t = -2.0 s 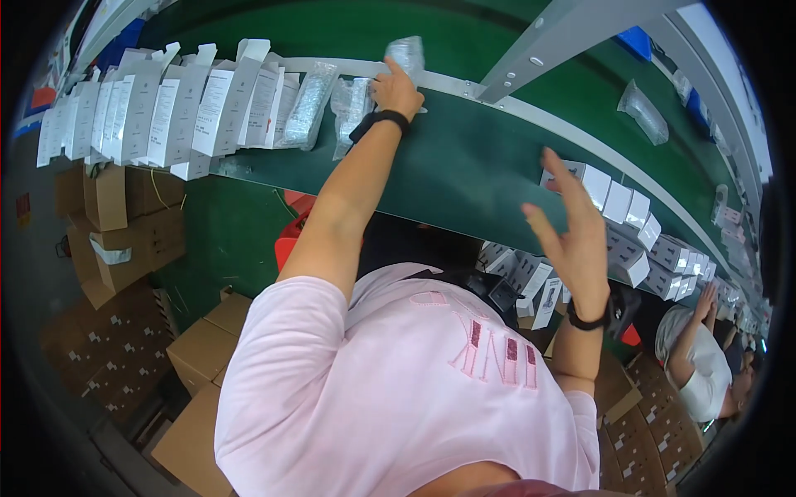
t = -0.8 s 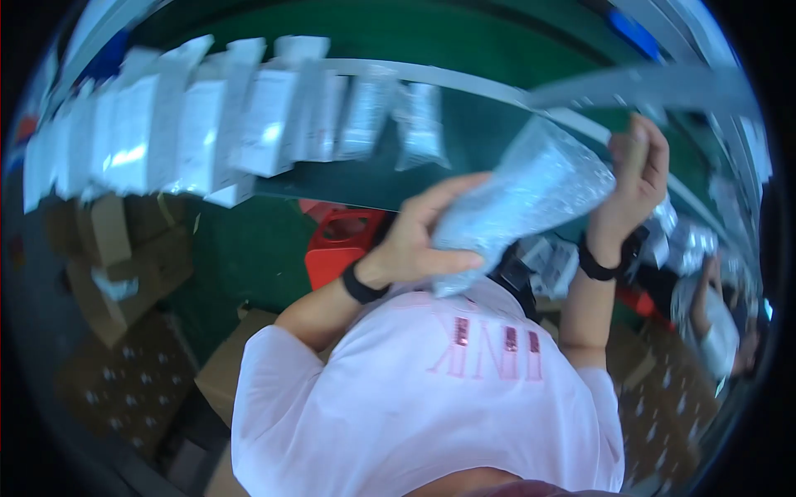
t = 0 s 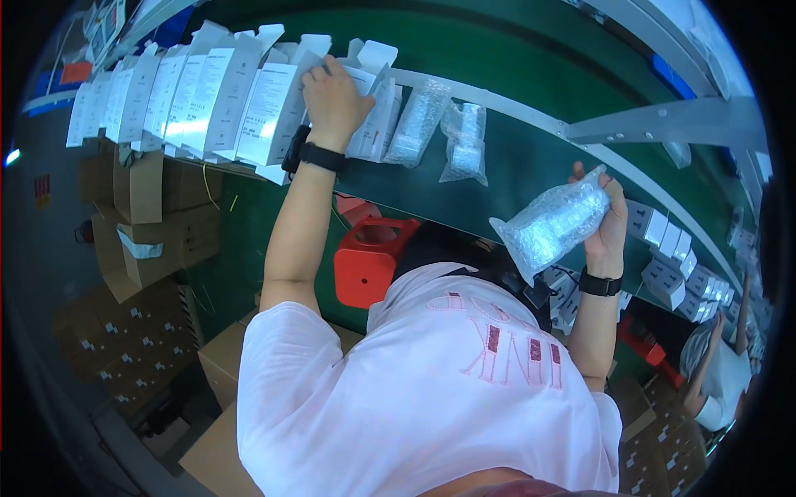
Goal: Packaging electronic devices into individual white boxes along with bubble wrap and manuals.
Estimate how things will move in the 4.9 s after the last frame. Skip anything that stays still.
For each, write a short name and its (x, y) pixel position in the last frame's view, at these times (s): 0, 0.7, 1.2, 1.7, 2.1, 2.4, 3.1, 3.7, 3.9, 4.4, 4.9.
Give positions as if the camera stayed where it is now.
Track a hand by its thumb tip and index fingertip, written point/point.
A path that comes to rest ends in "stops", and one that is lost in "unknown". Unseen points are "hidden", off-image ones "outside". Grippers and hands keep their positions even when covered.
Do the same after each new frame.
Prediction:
bubble-wrapped device: (553, 224) (677, 343) (628, 286) (656, 281) (641, 249) (615, 280) (495, 193) (567, 222) (587, 237) (573, 254) hidden
white product box: (352, 84) (572, 250) (544, 268) (557, 250) (559, 287) (568, 295) (487, 220) (554, 261) (565, 284) (550, 292) (565, 300)
small bagged white accessory: hidden hidden hidden hidden hidden (584, 217) (561, 214) (581, 227) hidden hidden hidden
left hand: (366, 98)/(331, 64) (533, 298)/(567, 211) (568, 221)/(576, 244) (560, 215)/(571, 230) (587, 237)/(586, 248) (574, 251)/(581, 245) (458, 175)/(479, 169) (548, 192)/(567, 193) (562, 210)/(582, 224) (554, 287)/(557, 214) (561, 303)/(573, 246)
right hand: (607, 176)/(593, 164) (721, 335)/(725, 321) (681, 250)/(674, 252) (690, 273)/(684, 260) (718, 259)/(709, 246) (650, 248)/(640, 250) (566, 202)/(580, 198) (588, 236)/(591, 230) (598, 231)/(598, 227) (648, 241)/(652, 201) (592, 286)/(586, 254)

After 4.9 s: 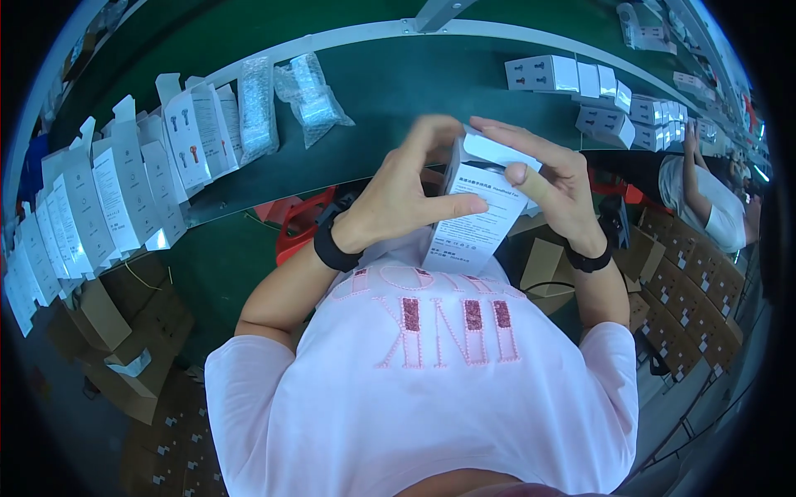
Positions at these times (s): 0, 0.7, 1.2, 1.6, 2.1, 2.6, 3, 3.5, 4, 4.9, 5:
white product box: (479, 209) (523, 184) (533, 172) (584, 146) (624, 123) stops
bubble-wrapped device: outside outside outside outside outside (394, 57) (377, 83) (435, 113) (506, 161) (592, 100) (562, 75)
white product box: (193, 139) (193, 139) (193, 139) (193, 139) (193, 139) (193, 139) (193, 139) (192, 120) (254, 89) (458, 131) (466, 156)
left hand: (482, 210)/(467, 136) (517, 183)/(514, 121) (524, 168)/(532, 127) outside (363, 0)/outside (390, 156)/(374, 87) (368, 191)/(374, 118) (218, 102)/(167, 109) (285, 97)/(240, 49) (479, 86)/(473, 59) (472, 98)/(465, 97)
right hand: (510, 173)/(484, 138) (559, 170)/(560, 125) (536, 167)/(547, 121) (600, 164)/(611, 139) (602, 138)/(618, 114) (479, 64)/(464, 6) (437, 41)/outside (432, 36)/(412, 39) (551, 108)/(525, 78) (692, 127)/(687, 95) (695, 119)/(691, 83)

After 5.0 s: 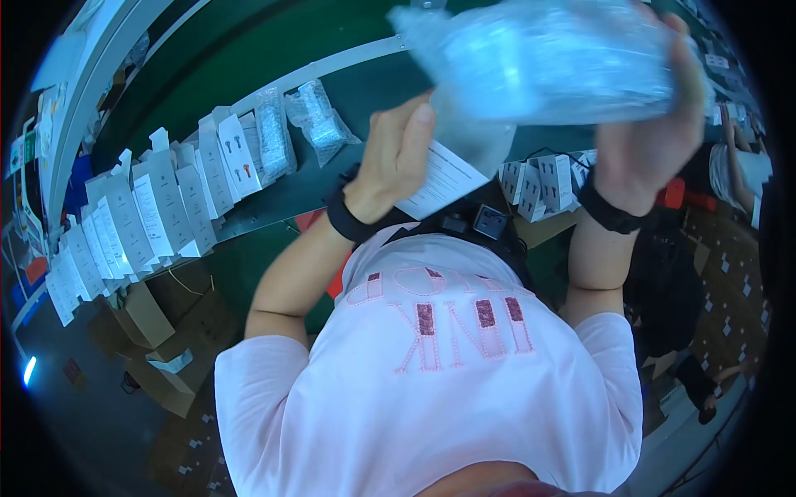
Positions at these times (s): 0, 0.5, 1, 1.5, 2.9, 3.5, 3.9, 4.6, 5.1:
bubble-wrapped device: (547, 65) (358, 141) (251, 171) (304, 183) hidden hidden (281, 203) hidden hidden
white product box: (445, 168) (414, 200) (340, 205) (387, 218) (413, 219) (420, 248) (404, 227) (400, 213) (396, 214)
small bagged white accessory: hidden hidden (465, 104) (351, 108) (411, 182) (413, 195) (413, 205) hidden hidden
left hand: (424, 111)/(434, 110) (365, 142)/(393, 163) (284, 186)/(297, 163) (329, 137)/(386, 130) (371, 145)/(426, 127) (407, 176)/(450, 141) (373, 234)/(367, 130) (382, 211)/(373, 126) (381, 202)/(385, 133)
right hand: (685, 73)/(665, 27) (421, 129)/(414, 104) (461, 102)/(468, 78) (351, 87)/(358, 78) (451, 191)/(402, 138) (470, 318)/(450, 262) (526, 142)/(541, 100) (414, 196)/(382, 164) (412, 197)/(381, 162)

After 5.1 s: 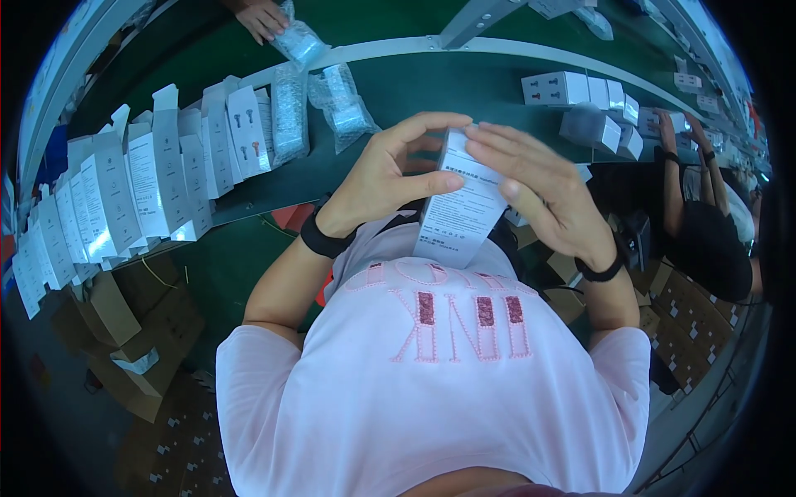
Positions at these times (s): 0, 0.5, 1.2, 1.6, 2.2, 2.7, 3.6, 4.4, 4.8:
white product box: (463, 203) (532, 132) (542, 131) stops
bubble-wrapped device: (300, 43) (276, 31) (431, 68) (366, 120) (291, 137) (258, 183) (248, 203) (525, 155) (553, 169)
white product box: (155, 186) (155, 186) (155, 186) (155, 186) (155, 186) (155, 186) (155, 186) (147, 158) (421, 94)
left hand: (460, 188)/(465, 124) (307, 16)/(247, 43) (417, 179)/(399, 77) (390, 220)/(398, 123) (346, 168)/(443, 123) (314, 188)/(394, 124) (346, 171)/(387, 124) (163, 158)/(126, 144) (409, 94)/(425, 66)
right hand: (501, 186)/(474, 150) (540, 134)/(569, 108) (456, 159)/(465, 119) (409, 160)/(400, 115) (329, 230)/(314, 154) (338, 252)/(315, 252) (418, 15)/(359, 21) (520, 90)/(507, 88) (550, 110)/(546, 114)

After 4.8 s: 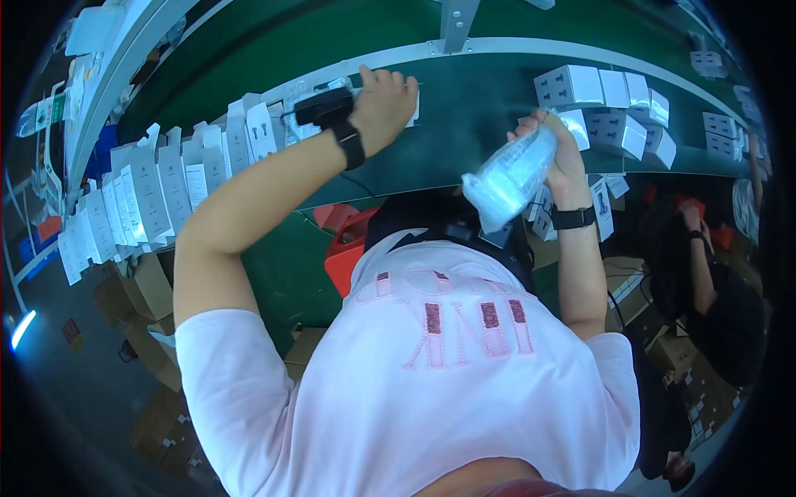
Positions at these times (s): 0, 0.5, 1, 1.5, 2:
bubble-wrapped device: (512, 176) (533, 76) (460, 133) (325, 154) (355, 142)
white product box: (404, 106) (425, 128) (427, 214) (330, 194) (354, 184)
small bagged white accessory: hidden hidden (440, 93) (440, 93) (374, 40)
left hand: (396, 105)/(408, 77) (426, 172)/(409, 86) (454, 191)/(462, 136) (329, 183)/(323, 143) (369, 178)/(343, 119)
right hand: (543, 110)/(540, 115) (601, 48)/(596, 48) (448, 66)/(445, 75) (461, 67)/(459, 47) (394, 31)/(394, 25)

